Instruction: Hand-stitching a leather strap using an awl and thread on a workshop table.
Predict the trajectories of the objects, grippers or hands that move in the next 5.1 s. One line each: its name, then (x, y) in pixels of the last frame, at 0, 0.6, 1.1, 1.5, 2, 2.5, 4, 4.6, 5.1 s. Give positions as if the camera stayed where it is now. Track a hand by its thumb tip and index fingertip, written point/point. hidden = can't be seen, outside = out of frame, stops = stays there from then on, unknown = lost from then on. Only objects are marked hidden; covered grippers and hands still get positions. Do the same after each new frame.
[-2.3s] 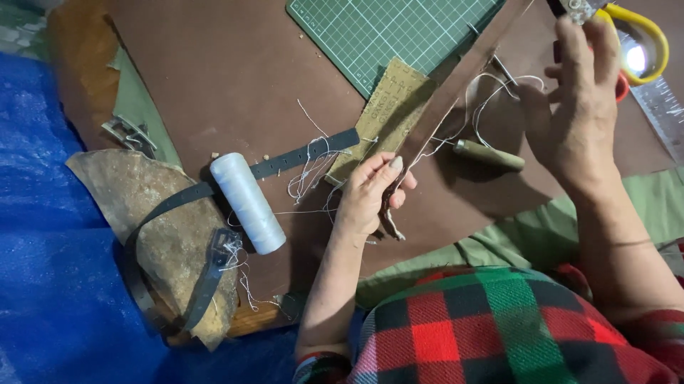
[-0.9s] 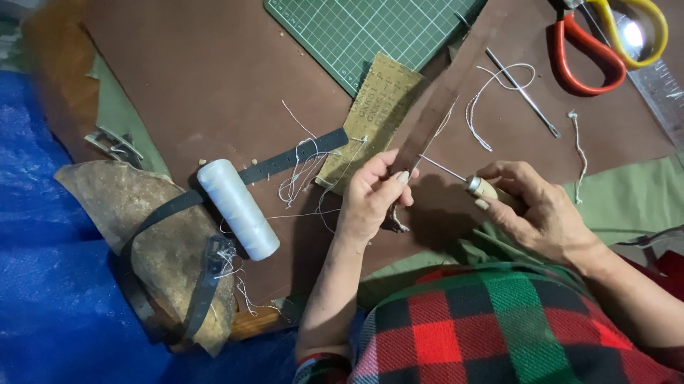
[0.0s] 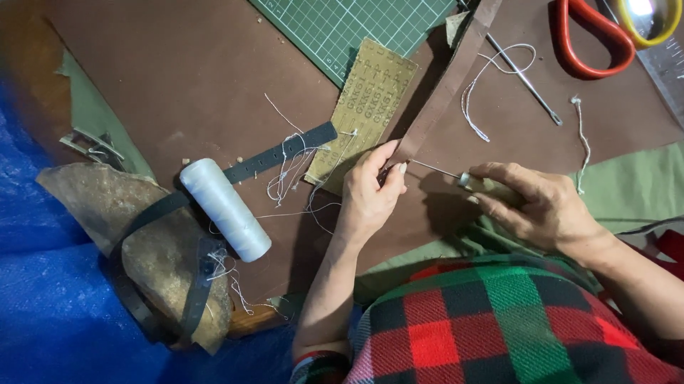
long brown leather strap: (440, 98) (440, 96) (452, 98) (450, 96) (455, 95) (457, 94) (468, 91) (473, 83) (453, 70)
wooden-handled awl: (477, 185) (474, 181) (475, 178) (469, 174) (457, 172) (446, 172) (439, 177) (461, 171) (462, 169)
left hand: (400, 166)/(400, 145) (398, 165)/(402, 145) (397, 160)/(406, 144) (393, 155)/(402, 143) (394, 155)/(399, 140) (394, 147)/(397, 139) stops
right hand: (478, 206)/(473, 174) (476, 204)/(471, 171) (477, 199)/(470, 169) (471, 187)/(464, 169) (466, 182)/(460, 172) (459, 178)/(445, 166) (455, 188)/(437, 165) (454, 172)/(453, 170) (467, 186)/(460, 160)

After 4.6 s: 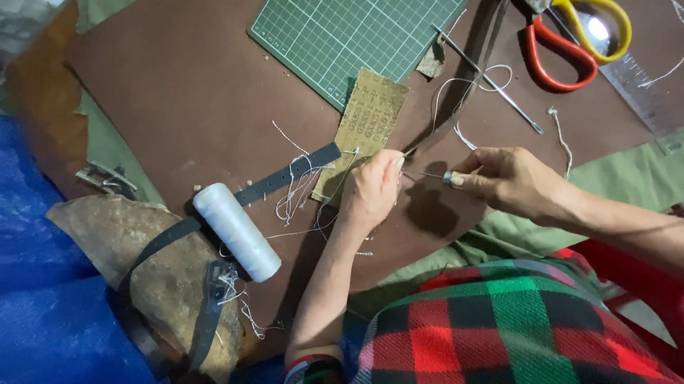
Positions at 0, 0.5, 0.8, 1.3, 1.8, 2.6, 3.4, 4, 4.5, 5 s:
long brown leather strap: (462, 103) (443, 94) (457, 105) (468, 100) (472, 99) (472, 102) (449, 99) (447, 91) (451, 86) (460, 78)
wooden-handled awl: (460, 180) (459, 177) (447, 179) (451, 174) (447, 170) (449, 172) (432, 165) (416, 171) (407, 170) (395, 147)
left hand: (393, 165)/(399, 160) (392, 164)/(396, 159) (394, 163)/(396, 161) (394, 162)/(398, 162) (396, 164)/(396, 165) (397, 168)/(401, 166) (409, 186)/(404, 157) (419, 194)/(379, 182) (393, 191)/(387, 192) (392, 188)/(390, 186)
right hand: (453, 182)/(451, 181) (466, 194)/(457, 171) (450, 194)/(440, 174) (449, 177)/(445, 180) (442, 178)/(445, 182) (441, 171)/(444, 169) (424, 170)/(419, 146) (425, 157)/(401, 147) (393, 166)/(392, 182) (381, 105)/(362, 114)

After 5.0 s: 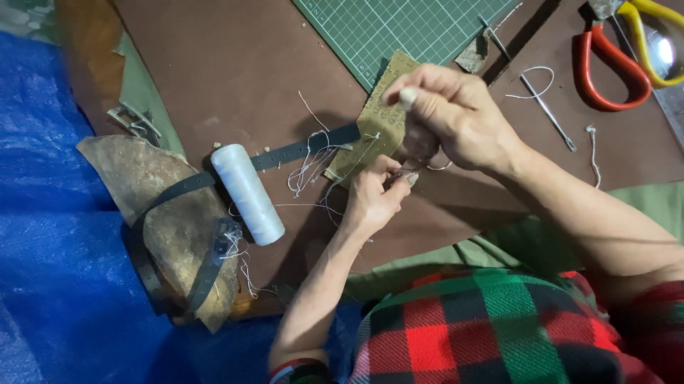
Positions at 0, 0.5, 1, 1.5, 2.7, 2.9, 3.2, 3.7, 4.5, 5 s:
long brown leather strap: (498, 77) (504, 76) (503, 89) (527, 81) (510, 96) (517, 98) (508, 102) (519, 86) stops
wooden-handled awl: (413, 139) (417, 140) (414, 162) (414, 163) (422, 158) (427, 165) (432, 163) (405, 188) (431, 169) (423, 167)
brown wooden mallet: hidden hidden hidden hidden hidden outside (617, 147) (425, 212) outside outside
left hand: (404, 180)/(403, 177) (409, 180)/(402, 177) (420, 164)/(408, 163) (441, 173)/(412, 147) (438, 171)/(423, 147) (436, 175)/(426, 149) (440, 177)/(429, 147) (421, 177)/(413, 156) (432, 182)/(429, 154) (430, 179)/(418, 150)
right hand: (406, 93)/(385, 99) (428, 107)/(407, 116) (423, 140)/(402, 141) (416, 139)/(409, 93) unknown

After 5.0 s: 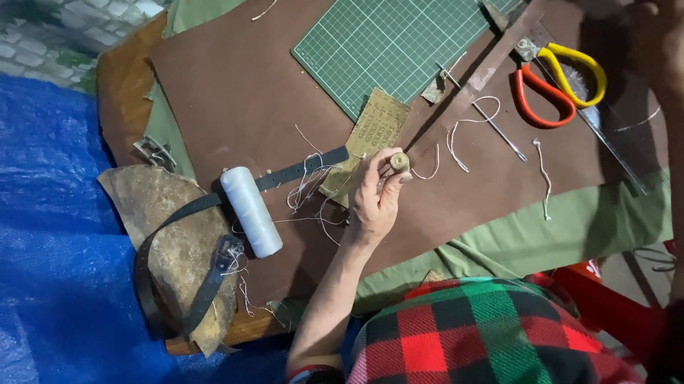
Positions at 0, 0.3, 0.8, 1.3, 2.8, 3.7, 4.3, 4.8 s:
long brown leather strap: (464, 98) (462, 100) (447, 105) (445, 106) (502, 122) (493, 124) (490, 127) (482, 116)
wooden-handled awl: (398, 163) (398, 163) (432, 172) (448, 196) (437, 198) (428, 193) (422, 189) (440, 199)
brown wooden mallet: (609, 11) (596, 15) (627, 34) stops
left hand: (404, 173)/(393, 150) (405, 171)/(394, 150) (379, 168)/(381, 159) (402, 187)/(399, 168) (394, 172)/(403, 160) (387, 166)/(393, 155) (384, 164)/(390, 152) (392, 178)/(397, 169)

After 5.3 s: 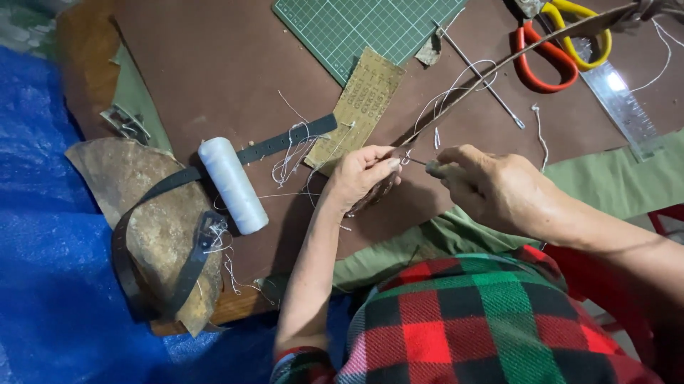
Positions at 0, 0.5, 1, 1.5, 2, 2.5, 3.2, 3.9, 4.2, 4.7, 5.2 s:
long brown leather strap: (476, 83) (439, 92) (435, 84) (457, 82) (461, 77) (467, 74) (470, 73) (457, 78) (445, 83) (447, 81) (452, 71)
wooden-handled awl: (441, 170) (444, 167) (442, 172) (431, 174) (439, 173) (437, 166) (430, 174) (457, 169) (450, 170) (453, 162) (462, 172)
left hand: (397, 163)/(399, 153) (389, 157)/(400, 165) (389, 155)/(391, 144) (392, 149)/(390, 150) (394, 149)/(391, 150) (392, 153)/(389, 153) (391, 149)/(389, 150) (401, 147)/(408, 150) (383, 153)/(397, 148) (396, 159)/(401, 143) (392, 154)/(405, 143)
right hand: (450, 183)/(440, 158) (451, 176)/(443, 160) (439, 177)/(429, 161) (437, 204)/(425, 161) (440, 163)/(438, 176) (446, 178)/(433, 156) (439, 197)/(433, 161) (472, 176)/(450, 158) (472, 177)/(455, 161) (470, 170)/(459, 151) (459, 174)/(448, 171)

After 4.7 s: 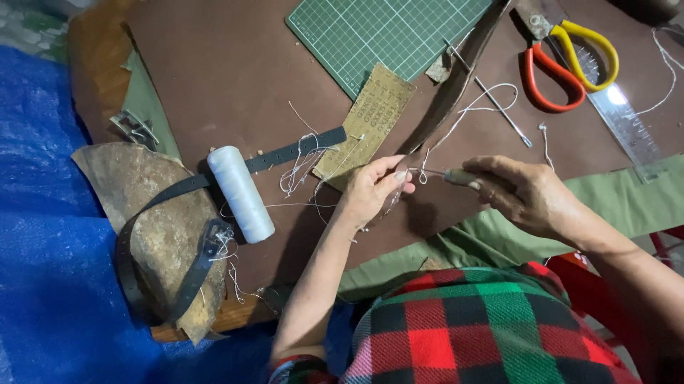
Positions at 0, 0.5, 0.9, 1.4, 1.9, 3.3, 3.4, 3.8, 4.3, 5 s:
long brown leather strap: (457, 98) (462, 89) (468, 87) (487, 104) (504, 97) (538, 90) (535, 89) (473, 83) (447, 89) (456, 92)
wooden-handled awl: (462, 178) (469, 187) (456, 193) (461, 190) hidden hidden hidden (443, 171) (445, 176) (442, 208)
left hand: (405, 173)/(410, 157) (400, 167)/(413, 156) (410, 172)/(411, 146) (444, 196)/(439, 153) (469, 185)/(455, 155) (466, 174)/(468, 198) (464, 177)/(469, 197) (422, 181)/(413, 155) (396, 178)/(394, 144) (400, 185)/(398, 148)
right hand: (479, 187)/(468, 167) (467, 190)/(455, 186) (461, 195)/(443, 183) (448, 200)/(434, 181) (482, 159)/(469, 175) (473, 147)/(451, 164) (472, 144)/(450, 162) (438, 179)/(427, 151) (449, 192)/(446, 166) (453, 214)/(430, 219)

